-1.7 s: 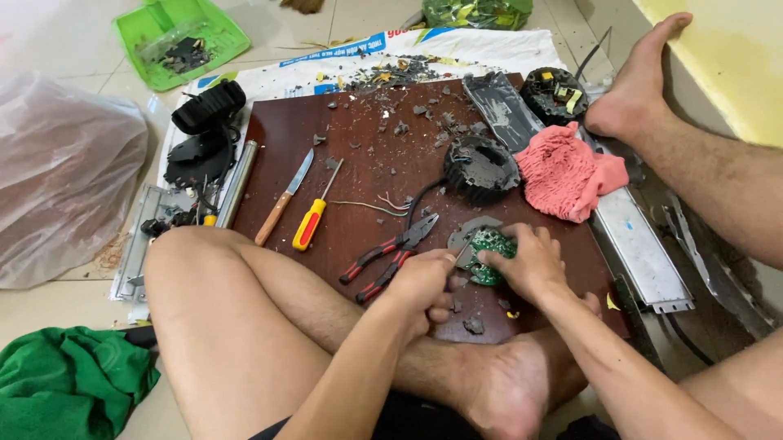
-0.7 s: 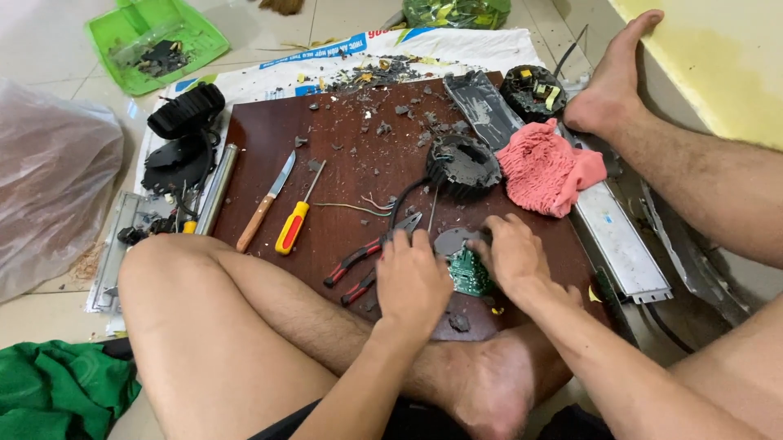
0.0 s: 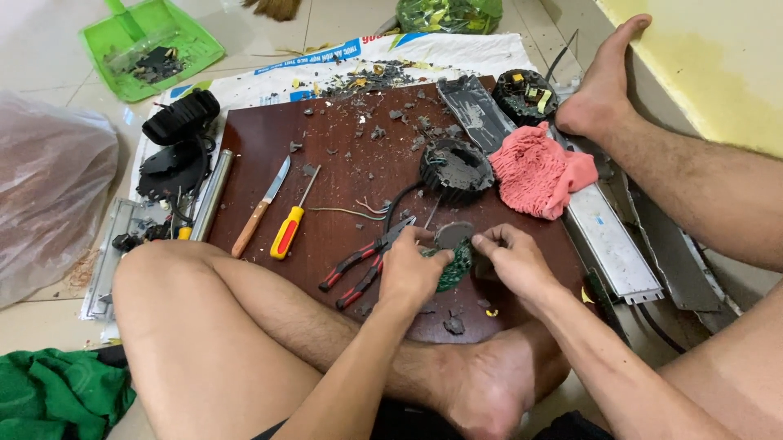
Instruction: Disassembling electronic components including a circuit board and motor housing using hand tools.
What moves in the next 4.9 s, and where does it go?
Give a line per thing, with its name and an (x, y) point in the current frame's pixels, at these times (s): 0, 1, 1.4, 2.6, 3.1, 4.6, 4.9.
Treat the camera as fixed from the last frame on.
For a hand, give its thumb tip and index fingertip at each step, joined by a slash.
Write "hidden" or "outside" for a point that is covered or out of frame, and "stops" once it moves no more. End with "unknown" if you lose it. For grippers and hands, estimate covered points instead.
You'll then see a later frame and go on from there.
green circuit board: (450, 262) (427, 268) (439, 272) (433, 243) (438, 246) (428, 244) (439, 225)
curved grey rubber strip: (482, 244) (530, 230) (500, 211) stops
flat grey rubber piece: (453, 233) (422, 236) (441, 240) (516, 222) (525, 214) stops
left hand: (450, 253)/(429, 236) (426, 252)/(414, 245) (431, 242)/(438, 247) (431, 239)/(436, 235) (439, 242)/(443, 238) (430, 233)/(416, 236) (447, 230)/(432, 237)
right hand: (476, 235)/(477, 244) (525, 203)/(524, 204) (448, 253)/(447, 227) (526, 218)/(506, 224) (462, 232)/(459, 235) (456, 245)/(461, 251) (461, 241)/(463, 244)

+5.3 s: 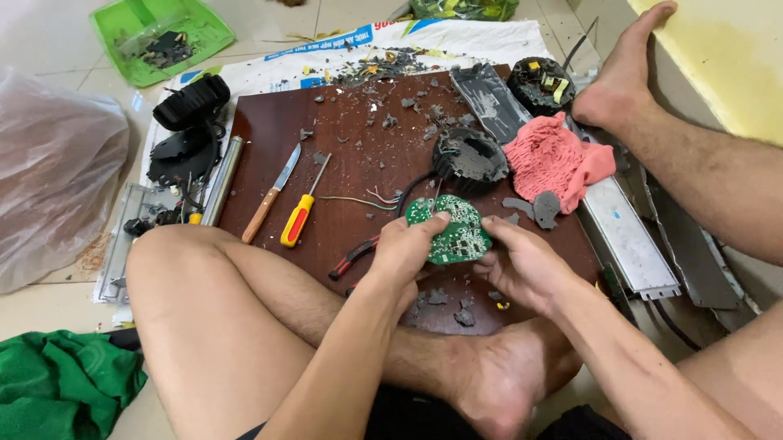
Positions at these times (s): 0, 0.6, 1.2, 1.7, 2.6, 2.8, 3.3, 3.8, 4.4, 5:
green circuit board: (449, 230) (443, 225) (461, 243) (463, 250) (482, 256) (480, 258) (481, 257) (480, 254) (477, 256) (476, 259)
blue-handled screwdriver: (438, 192) (438, 192) (438, 192) (438, 192) (386, 247) (404, 265) hidden hidden (410, 292) (415, 289)
small blue electronic component: hidden (463, 194) (471, 209) (465, 214) (479, 232) (476, 234) (477, 233) (476, 236) (468, 236) (466, 236)
left hand: (445, 215)/(450, 216) (432, 223)/(440, 232) (420, 234)/(440, 230) (449, 227)/(444, 221) (406, 242)/(388, 251) (416, 259)/(401, 262) (426, 259)/(406, 276) (477, 308)/(470, 298) (416, 299)/(417, 285) (425, 295)/(427, 286)
right hand: (487, 219)/(477, 225) (491, 219)/(481, 231) (473, 221)/(468, 217) (466, 234)/(465, 224) (472, 284)/(487, 224) (472, 283)/(485, 226) (471, 283)/(484, 225) (477, 278)/(486, 224) (470, 284)/(478, 223) (471, 286)/(476, 226)

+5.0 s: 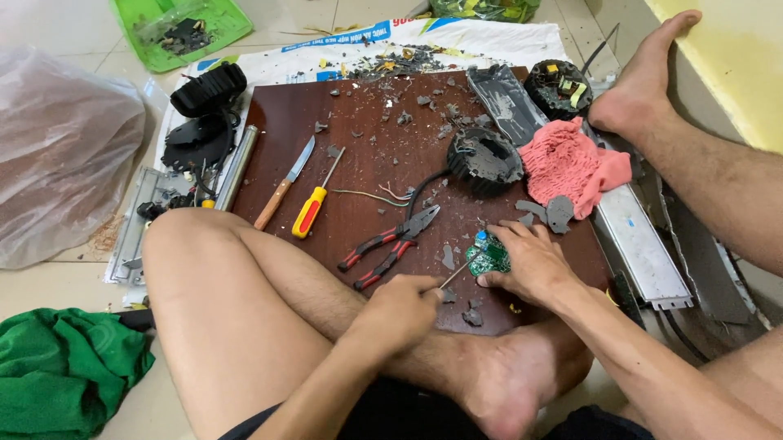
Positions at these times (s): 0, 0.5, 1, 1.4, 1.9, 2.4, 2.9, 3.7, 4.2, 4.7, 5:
green circuit board: (489, 259) (491, 255) (493, 261) (495, 267) (502, 269) (504, 271) (498, 259) (504, 247) (508, 231) (496, 249) (496, 249)
blue-handled screwdriver: (444, 285) (449, 269) (425, 237) (451, 232) (437, 254) stops
red and black pliers: (391, 246) (391, 246) (391, 246) (391, 246) (391, 246) (391, 246) (398, 230) (440, 226) (460, 241) (477, 228) (434, 223)
small blue electronic component: (481, 236) (484, 233) (483, 236) (483, 236) (490, 232) (496, 228) (501, 224) (480, 208) (498, 218) (516, 229) (519, 245)
left hand: (439, 293)/(441, 284) (448, 271)/(449, 263) (421, 260)/(416, 247) (463, 269)/(456, 254) (472, 304)/(473, 268) (468, 279)/(462, 259) (391, 245)/(377, 239) (414, 238)/(417, 222) (471, 244)/(468, 263) (447, 246)/(448, 228) (421, 235)/(413, 226)
right hand: (483, 287)/(491, 227) (484, 282)/(494, 225) (482, 266)/(498, 229) (490, 244)/(500, 226) (484, 240)/(495, 225) (495, 228)/(503, 221) (512, 256)/(533, 240) (522, 222)/(512, 223) (534, 195)/(530, 214) (550, 192)/(513, 208) (521, 227)/(503, 220)

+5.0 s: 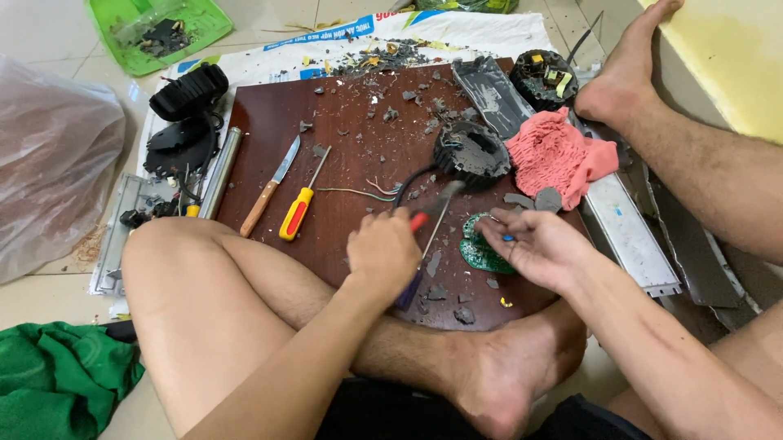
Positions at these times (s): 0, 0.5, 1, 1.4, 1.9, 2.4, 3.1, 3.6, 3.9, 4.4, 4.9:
green circuit board: (487, 246) (487, 246) (487, 246) (487, 246) (478, 229) (474, 238) stops
red and black pliers: (418, 221) (357, 258) (357, 258) (357, 258) (360, 225) (370, 217) (411, 222) (447, 226) (428, 261) (415, 228) (434, 256)
small blue electronic component: (508, 237) (365, 215) hidden hidden hidden hidden hidden hidden hidden hidden hidden
left hand: (410, 232)/(401, 223) (354, 198)/(367, 192) (156, 132)/(181, 128) (414, 249)/(387, 233) (401, 258)/(388, 251) (386, 230)/(368, 224) (427, 231)/(415, 214) (444, 264)/(433, 252) (457, 253)/(451, 265) (420, 245)/(409, 217) (456, 253)/(453, 265)
right hand: (509, 220)/(491, 213) (365, 186)/(363, 183) (460, 188)/(461, 187) (499, 227)/(503, 215) (480, 238)/(498, 204) (479, 232)/(481, 215) (477, 261)/(495, 224) stops

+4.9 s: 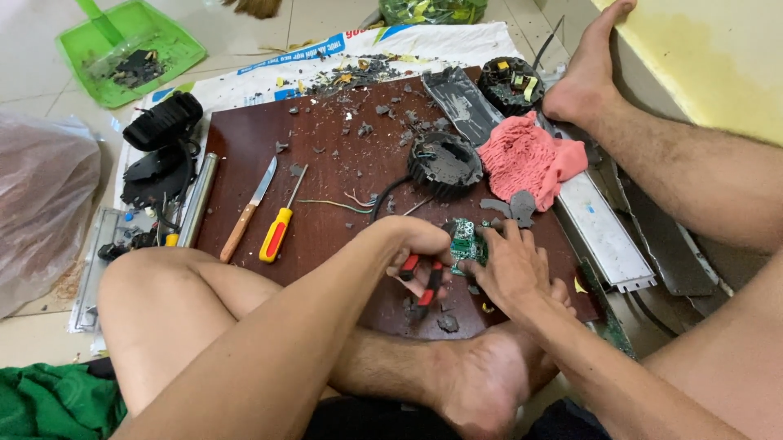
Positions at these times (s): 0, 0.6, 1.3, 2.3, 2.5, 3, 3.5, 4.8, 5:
green circuit board: (465, 246) (462, 249) (462, 249) (464, 255) (462, 257) stops
red and black pliers: (427, 269) (406, 230) (403, 247) (394, 266) (394, 265) (397, 265) (395, 268) (394, 275) (389, 292)
left hand: (448, 261)/(446, 273) (393, 252)/(392, 230) (392, 254)/(392, 242) (392, 278)/(382, 256) (392, 282)/(380, 260) (404, 276)/(394, 254) (405, 283)/(395, 238) (412, 292)/(399, 247) (433, 302)/(416, 282)
right hand: (468, 269)/(482, 233) (499, 207)/(473, 219) (476, 239)/(469, 239) (456, 253)/(470, 243) (453, 253)/(472, 245) (467, 262)/(470, 245) stops

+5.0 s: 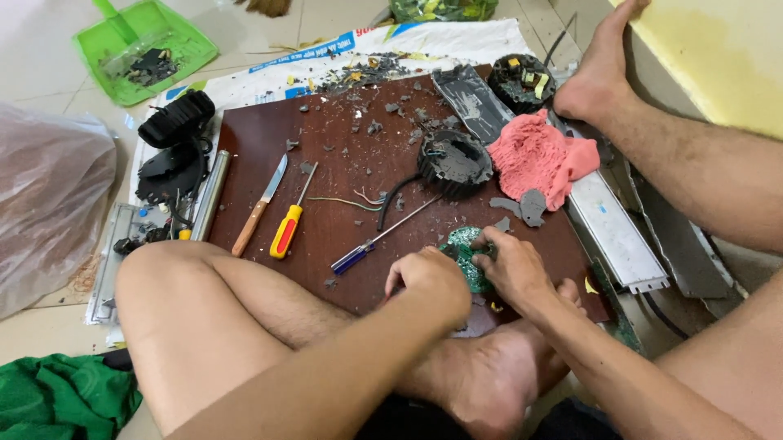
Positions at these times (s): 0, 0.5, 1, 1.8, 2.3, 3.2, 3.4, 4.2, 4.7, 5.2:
red and black pliers: (399, 288) (424, 291) (419, 315) (400, 236) (397, 283) (444, 280) (447, 301) (378, 248) (370, 263) (370, 263)
small dark electronic component: hidden hidden hidden hidden hidden hidden hidden (484, 243) (339, 226) hidden
left hand: (443, 300)/(425, 279) (451, 283)/(450, 286) (452, 287)/(451, 296) (425, 265)/(422, 231) (439, 297)/(421, 255) (469, 271)/(468, 279) (469, 277)/(469, 287) (404, 256)/(382, 231) (321, 209)/(338, 201) (203, 165)/(206, 169)
right hand: (476, 258)/(478, 243) (481, 252)/(476, 245) (478, 252)/(476, 237) (476, 252)/(477, 235) (476, 253)/(475, 237) (481, 253)/(478, 239) (500, 236)/(497, 224) (486, 200)/(461, 217) (341, 184)/(347, 199) (497, 253)/(512, 213)

